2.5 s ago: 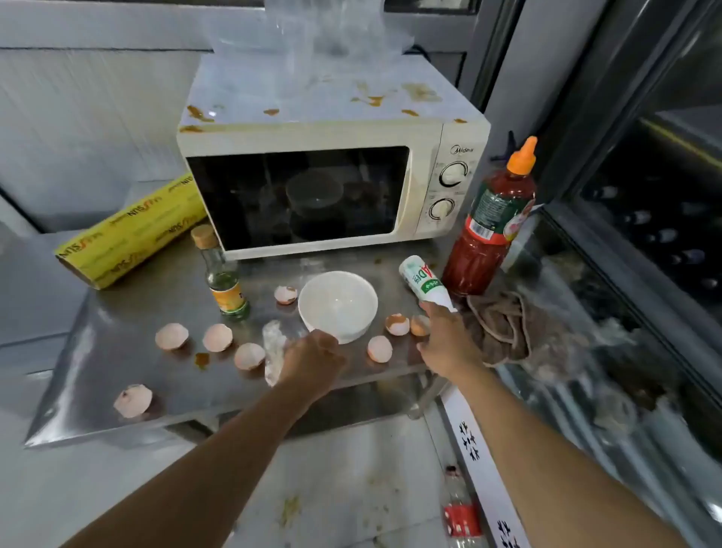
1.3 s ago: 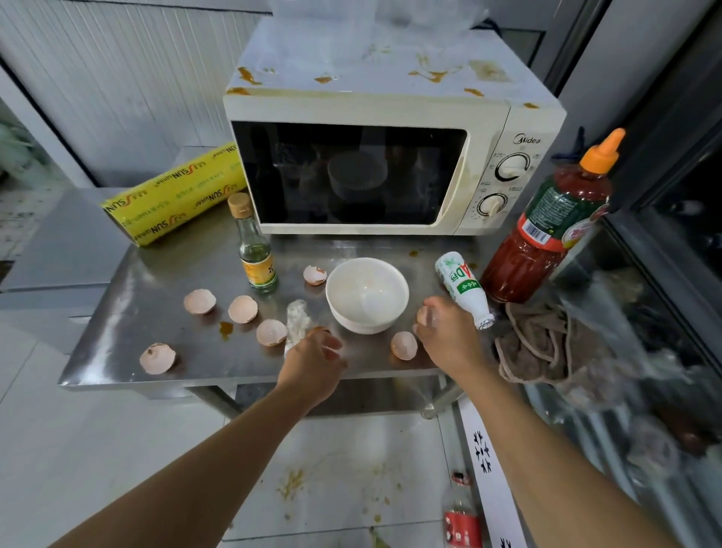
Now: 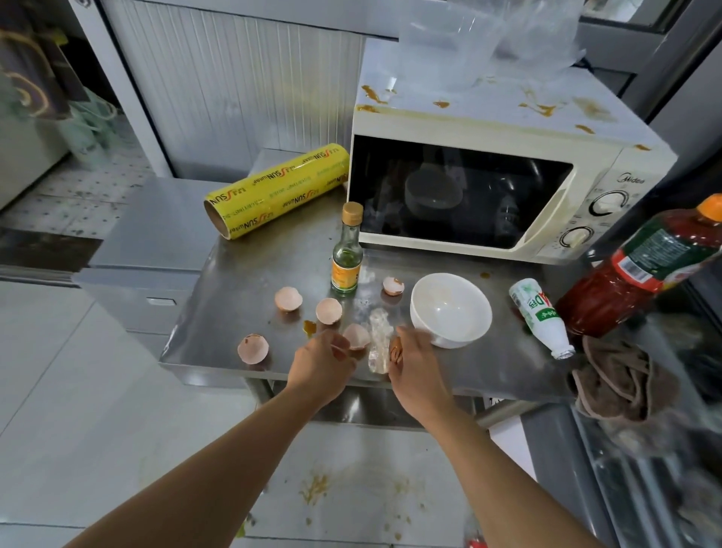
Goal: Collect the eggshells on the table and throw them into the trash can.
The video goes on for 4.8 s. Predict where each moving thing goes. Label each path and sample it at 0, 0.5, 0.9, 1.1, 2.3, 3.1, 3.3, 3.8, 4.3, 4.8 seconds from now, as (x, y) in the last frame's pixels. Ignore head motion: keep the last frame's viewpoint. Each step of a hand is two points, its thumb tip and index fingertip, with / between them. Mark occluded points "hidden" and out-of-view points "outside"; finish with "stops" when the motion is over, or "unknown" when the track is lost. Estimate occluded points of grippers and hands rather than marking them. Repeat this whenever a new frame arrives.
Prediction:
brown eggshell halves: (396, 349) (399, 330) (392, 321) (387, 312) (367, 300) (346, 299) (334, 308) (323, 326) (331, 329) (339, 315)
eggshell half: (357, 337) (358, 335) (357, 333) (341, 305) (310, 290) (282, 293) (262, 302) (239, 348) (279, 291) (279, 291)
eggshell half: (328, 311) (328, 311) (328, 311) (339, 304) (312, 295) (288, 299) (274, 306) (261, 345) hidden hidden
eggshell half: (289, 299) (289, 299) (289, 299) (289, 299) (313, 296) (289, 300) (275, 306) (263, 345) hidden hidden
eggshell half: (253, 349) (253, 349) (253, 349) (253, 349) (253, 349) (253, 349) (253, 349) (259, 356) (255, 302) (255, 302)
left hand: (352, 354)/(347, 341) (360, 343)/(353, 315) (359, 337)/(354, 311) (342, 309)/(340, 287) (320, 290)/(315, 284) (292, 295)/(288, 289) (278, 301)/(269, 298) (268, 341)/(262, 327) (279, 336)/(251, 313) (272, 312)/(241, 273)
right hand: (393, 358)/(394, 328) (388, 338)/(395, 304) (380, 332)/(390, 295) (375, 322)/(386, 286) (356, 307)/(364, 275) (332, 303)/(341, 272) (322, 313)/(328, 280) (312, 338)/(316, 302) (317, 340)/(324, 304) (325, 322)/(335, 289)

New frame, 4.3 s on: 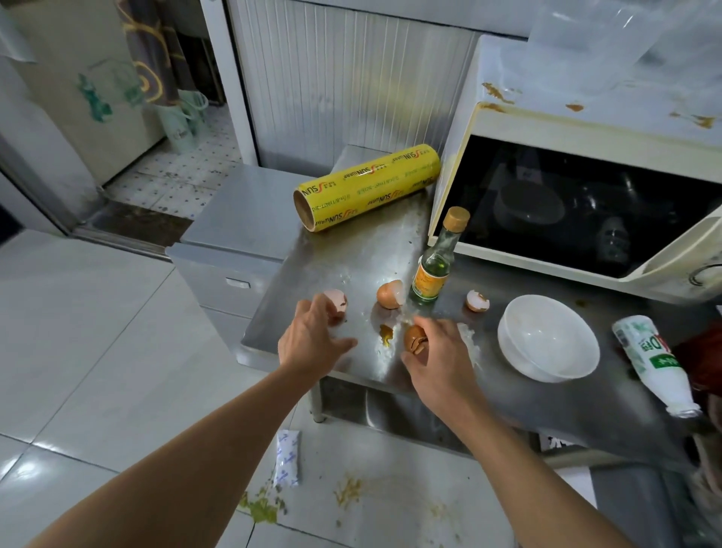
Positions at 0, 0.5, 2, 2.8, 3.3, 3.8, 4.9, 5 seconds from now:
brown eggshell halves: (415, 339) (425, 325) (458, 329) (556, 305) (563, 311) (577, 310) outside outside
small white eggshell piece: (477, 301) (477, 301) (477, 301) (476, 284) (477, 297) (480, 277) (645, 483) outside
left hand: (358, 337)/(332, 309) (351, 310)/(325, 267) (389, 297)/(386, 286) (503, 288)/(483, 272) (501, 304)/(489, 285) (505, 284)/(493, 263) outside outside
right hand: (400, 348)/(410, 311) (410, 330)/(423, 297) (444, 336)/(453, 304) (542, 308)/(557, 284) (551, 316)/(566, 291) (561, 318)/(577, 291) outside outside

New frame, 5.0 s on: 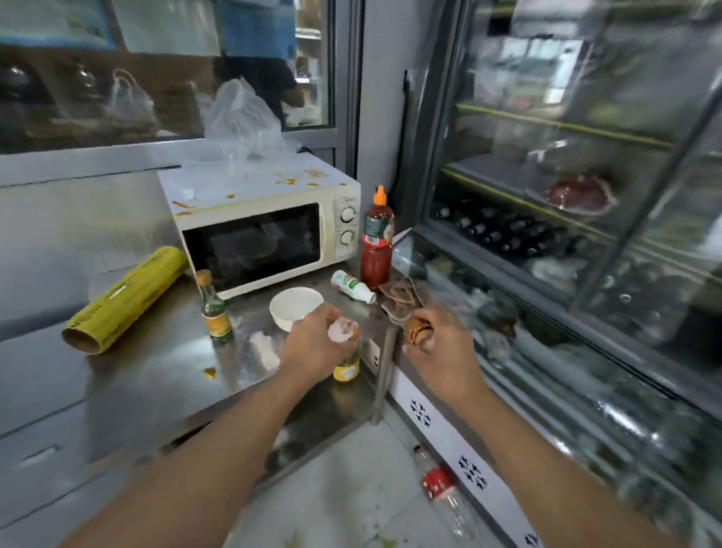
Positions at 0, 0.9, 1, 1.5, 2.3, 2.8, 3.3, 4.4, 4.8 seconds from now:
brown eggshell halves: (417, 331) outside hidden hidden hidden hidden hidden hidden hidden
small white eggshell piece: (342, 330) outside outside hidden hidden hidden hidden hidden outside
left hand: (357, 337)/(344, 318) outside outside unknown
right hand: (405, 346)/(410, 313) outside unknown

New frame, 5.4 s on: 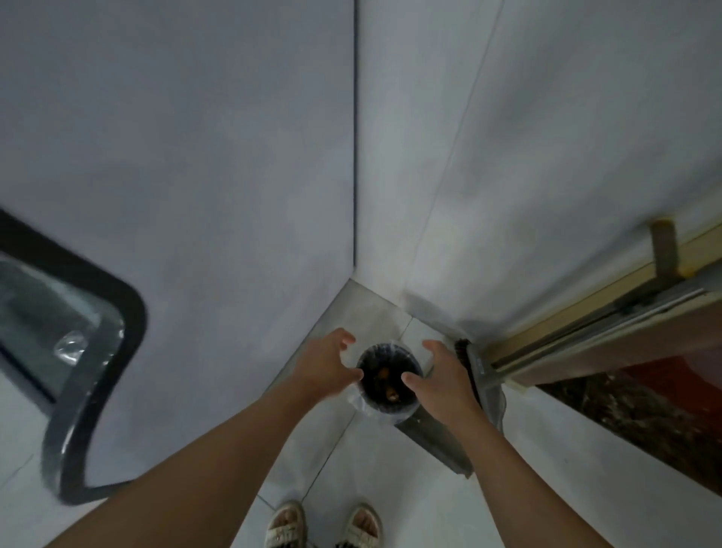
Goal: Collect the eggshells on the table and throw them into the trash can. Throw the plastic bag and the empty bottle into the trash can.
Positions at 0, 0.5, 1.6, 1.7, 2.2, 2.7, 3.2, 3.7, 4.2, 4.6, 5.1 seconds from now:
left hand: (360, 371)/(353, 340) (251, 402)/(235, 350) unknown
right hand: (403, 370)/(421, 338) (306, 386)/(333, 332) outside unknown

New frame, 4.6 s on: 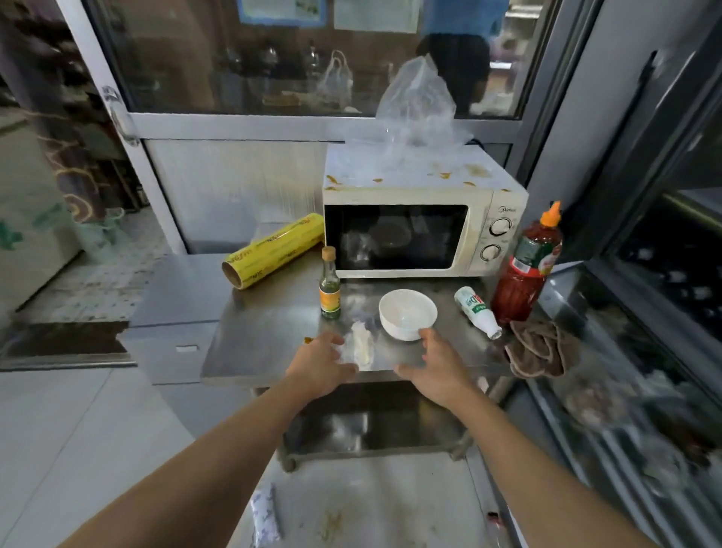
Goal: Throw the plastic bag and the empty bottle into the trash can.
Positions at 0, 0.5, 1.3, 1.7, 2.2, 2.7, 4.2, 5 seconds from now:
small crumpled plastic wrapper: (362, 345) (364, 338) (359, 299) (368, 285) (422, 274) (429, 272) (373, 151) (379, 88)
small white drink bottle with green label: (477, 312) (477, 312) (477, 312) (477, 312) (473, 305) (469, 315) (434, 168) (408, 95)
left hand: (357, 363)/(343, 340) (373, 341)/(354, 320) (353, 308)/(347, 295) (361, 292)/(356, 276) (414, 279)/(412, 266) (422, 273)/(421, 264) (369, 159)/(364, 145) (374, 95)/(370, 83)
right hand: (393, 363)/(417, 327) (398, 341)/(418, 315) (410, 322)/(431, 301) (418, 313)/(443, 288) (461, 300)/(485, 285) (468, 315)/(481, 301) (430, 172)/(444, 151) (407, 104)/(415, 87)

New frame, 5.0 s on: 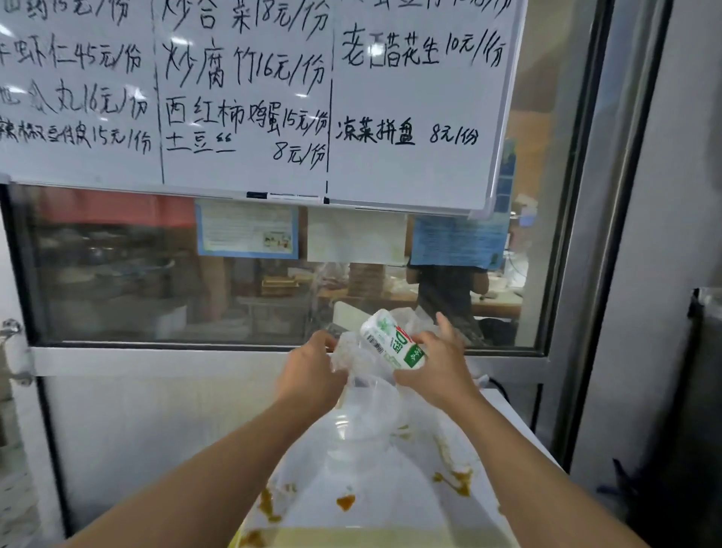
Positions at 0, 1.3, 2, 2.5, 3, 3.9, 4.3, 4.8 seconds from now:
small crumpled plastic wrapper: (347, 354) (338, 368) hidden hidden hidden hidden hidden hidden
small white drink bottle with green label: (395, 341) (458, 344) hidden hidden hidden hidden hidden hidden
large clear plastic bag: (400, 362) (443, 428) hidden hidden hidden hidden hidden hidden
left hand: (340, 366)/(335, 347) (331, 390)/(321, 353) unknown
right hand: (392, 372)/(403, 345) (460, 395)/(477, 336) unknown

